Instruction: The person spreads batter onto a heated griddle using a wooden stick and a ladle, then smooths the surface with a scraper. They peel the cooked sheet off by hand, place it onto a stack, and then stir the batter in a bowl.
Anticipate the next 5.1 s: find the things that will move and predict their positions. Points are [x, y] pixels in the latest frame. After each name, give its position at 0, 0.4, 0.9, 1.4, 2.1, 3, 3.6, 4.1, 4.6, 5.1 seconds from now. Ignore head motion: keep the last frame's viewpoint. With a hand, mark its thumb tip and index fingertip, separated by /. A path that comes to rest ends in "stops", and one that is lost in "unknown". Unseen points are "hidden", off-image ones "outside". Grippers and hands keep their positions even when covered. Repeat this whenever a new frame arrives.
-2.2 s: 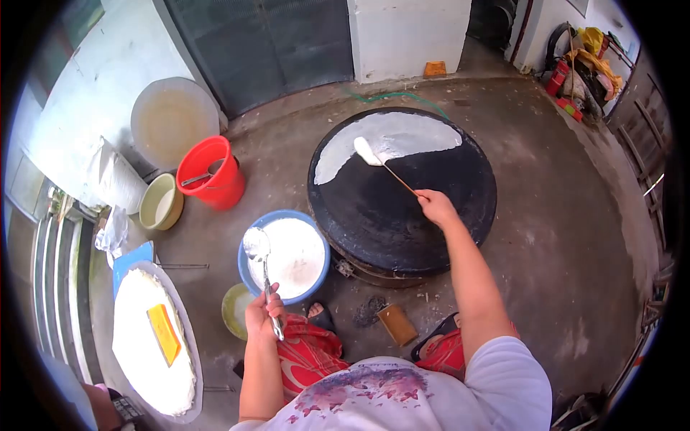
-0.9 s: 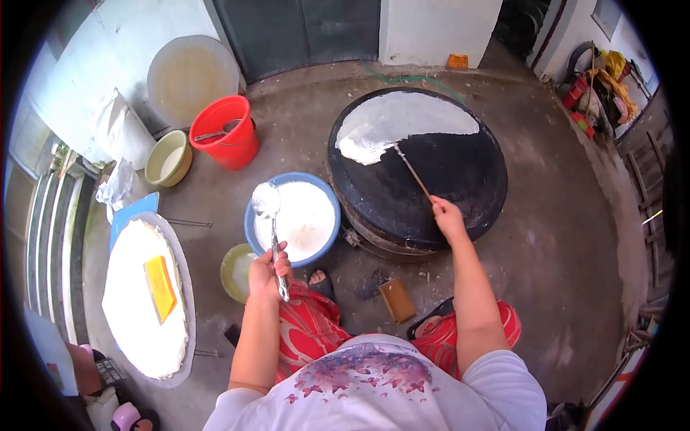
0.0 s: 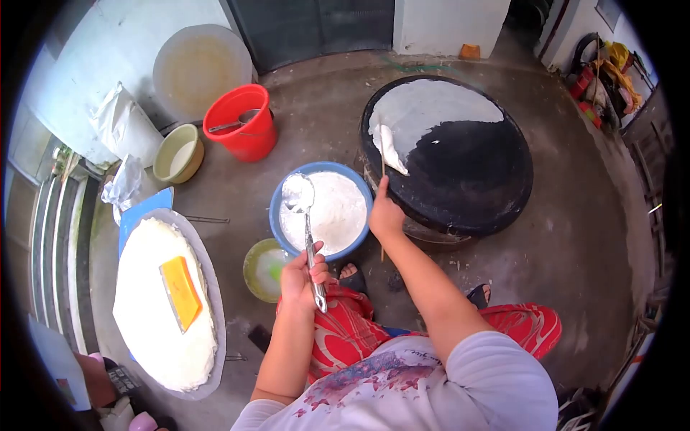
long wooden spreading stick: [383, 181] [389, 195] [416, 228] [411, 234] [459, 241] [485, 240] [531, 207] [534, 175] [527, 160] [518, 122]
metal ladle: [308, 237] [305, 239] [303, 241] [307, 240] [313, 236] [331, 229] [348, 220] [358, 213] [363, 209] [371, 202]
left hand: [305, 250]/[320, 244] [301, 251]/[316, 245] [300, 252]/[314, 247] [303, 251]/[317, 246] [308, 246]/[324, 243] [324, 239]/[340, 235] [340, 230]/[356, 226] [351, 223]/[367, 219] [355, 217]/[370, 213] [363, 213]/[378, 210]
right hand: [379, 206]/[390, 178] [379, 222]/[393, 193] [401, 254]/[425, 226] [407, 265]/[423, 234] [458, 271]/[470, 242] [500, 261]/[505, 240] [538, 239]/[539, 219] [543, 204]/[540, 188] [538, 181]/[534, 167] [529, 147]/[526, 136]

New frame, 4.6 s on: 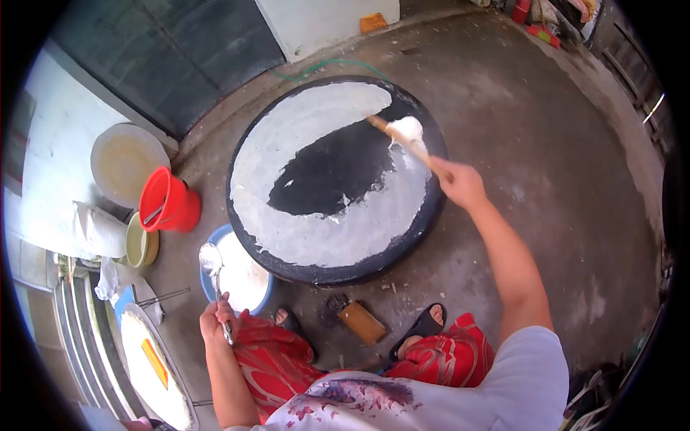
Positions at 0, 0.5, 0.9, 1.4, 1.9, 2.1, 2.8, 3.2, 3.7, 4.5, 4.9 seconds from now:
long wooden spreading stick: [420, 154] [400, 101] [420, 158] [412, 164] [354, 171] [370, 172] [303, 220] [288, 243] [342, 211] [398, 206] [417, 186]
metal ladle: [218, 291] [221, 284] [218, 287] [211, 299] [207, 304] stops
left hand: [214, 300]/[223, 294] [217, 296]/[228, 290] [215, 299]/[225, 293] [209, 311]/[218, 305] [206, 315]/[216, 309] stops
right hand: [447, 178]/[434, 161] [427, 130]/[420, 115] [432, 170]/[428, 162] [428, 190]/[428, 182] [369, 189]/[367, 180] [379, 201]/[377, 192] [343, 231]/[338, 219] [321, 270]/[309, 252] [365, 254]/[359, 233] [407, 244]/[411, 226] [434, 212]/[433, 202]

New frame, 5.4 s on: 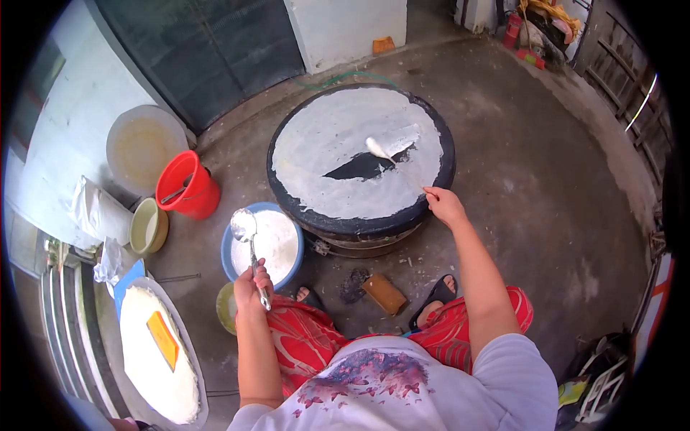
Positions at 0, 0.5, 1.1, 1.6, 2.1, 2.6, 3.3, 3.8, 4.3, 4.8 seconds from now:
long wooden spreading stick: [408, 175] [403, 182] [394, 202] [373, 229] [425, 203] [429, 196] [400, 220] [374, 242] [374, 250] [374, 226]
metal ladle: [253, 256] [245, 264] [237, 270] [238, 271] [246, 270] [251, 270] [299, 270] [338, 239] [266, 262] [237, 284]
left hand: [251, 266]/[261, 260] [248, 268]/[258, 263] [247, 270]/[257, 265] [246, 270]/[255, 266] [247, 270]/[257, 266] [247, 269]/[258, 264] [291, 268]/[306, 264] [342, 240]/[348, 245] [266, 242]/[289, 229] [237, 281]/[247, 280]
right hand: [431, 194]/[428, 189] [420, 202]/[417, 194] [399, 224]/[393, 207] [393, 247]/[386, 228] [433, 233]/[431, 213] [445, 215]/[442, 209] [419, 237]/[417, 230] [388, 253]/[384, 245] [386, 259]/[383, 249] [388, 270]/[392, 235]

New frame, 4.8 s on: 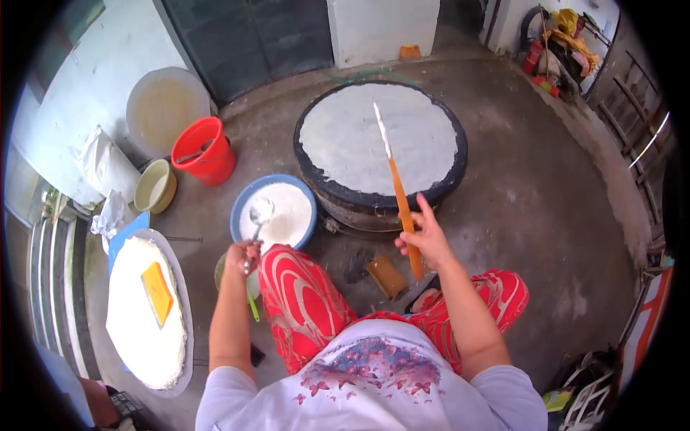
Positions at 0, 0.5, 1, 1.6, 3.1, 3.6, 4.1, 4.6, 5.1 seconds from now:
long wooden spreading stick: [399, 192] [409, 194] [390, 170] [382, 165] [434, 190] [426, 184] [417, 205] [433, 225] [382, 199]
left hand: [249, 240]/[259, 241] [239, 222]/[241, 221] [304, 173]/[309, 171] [306, 166]/[312, 165] [302, 171]/[310, 169] [303, 173]/[311, 170] [304, 173]/[312, 171] [305, 177]/[313, 175] [308, 179]/[315, 178]
right hand: [408, 233]/[414, 204] [413, 231]/[417, 212] [399, 198]/[400, 185] [406, 186]/[403, 177] [443, 217]/[440, 208] [433, 213]/[433, 201] [434, 242]/[432, 231] [434, 259]/[435, 246] [401, 232]/[397, 222]

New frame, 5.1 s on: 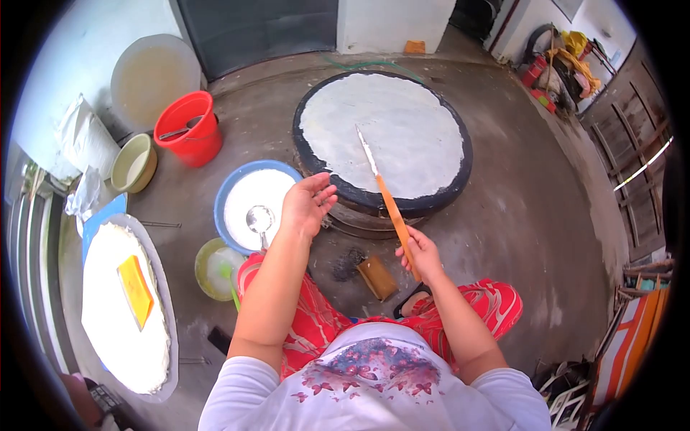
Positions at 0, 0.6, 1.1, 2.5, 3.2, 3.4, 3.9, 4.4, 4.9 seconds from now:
long wooden spreading stick: [390, 203] [362, 147] [348, 124] [360, 173] [407, 188] [422, 211] [438, 214] [385, 244] [256, 238]
left hand: [319, 176]/[325, 175] [315, 174]/[324, 171] [321, 171]/[328, 167] [320, 173]/[329, 169] [318, 171]/[325, 171] [318, 173]/[326, 171] [314, 174]/[322, 171] [219, 193]/[217, 181] [252, 291]/[234, 286]
right hand: [408, 239]/[403, 228] [378, 164]/[371, 160] [358, 142]/[357, 138] [386, 198]/[380, 189] [424, 221]/[419, 211] [433, 249]/[428, 238] [439, 262]/[442, 245] [412, 286]/[411, 271] [315, 251]/[304, 233]

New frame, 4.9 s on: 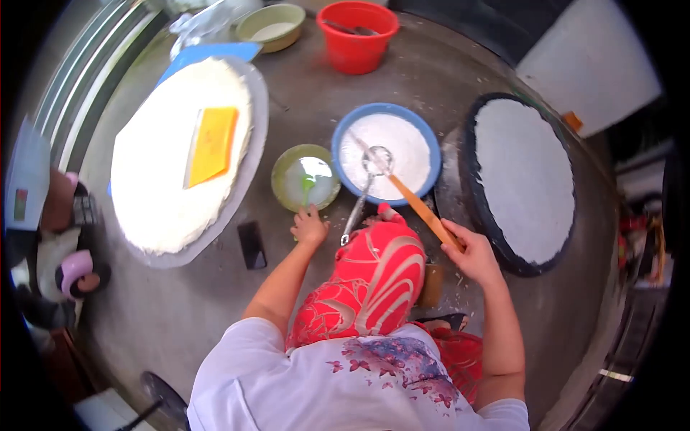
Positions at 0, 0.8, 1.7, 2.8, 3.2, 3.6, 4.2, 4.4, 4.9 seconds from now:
long wooden spreading stick: [410, 197] [343, 192] [355, 189] [399, 170] stops
orange plastic scraper: [211, 145] [211, 145] [211, 145] [214, 132] [357, 136] [528, 247] [574, 240] [580, 215] [556, 121]
left hand: [326, 222]/[311, 205] [293, 215]/[293, 220] [293, 215]/[294, 218] [209, 152]/[197, 148] [304, 175]/[314, 148] [457, 257]/[489, 227] [442, 230]/[441, 198] [463, 212]/[458, 185] [459, 199]/[446, 179]
right hand: [445, 247]/[446, 223] [369, 202]/[362, 192] [389, 204]/[377, 192] [419, 269]/[421, 260] [464, 255]/[483, 235] [537, 258]/[546, 251] [582, 246]/[589, 249] [587, 220]/[595, 220] [565, 129]/[568, 118]

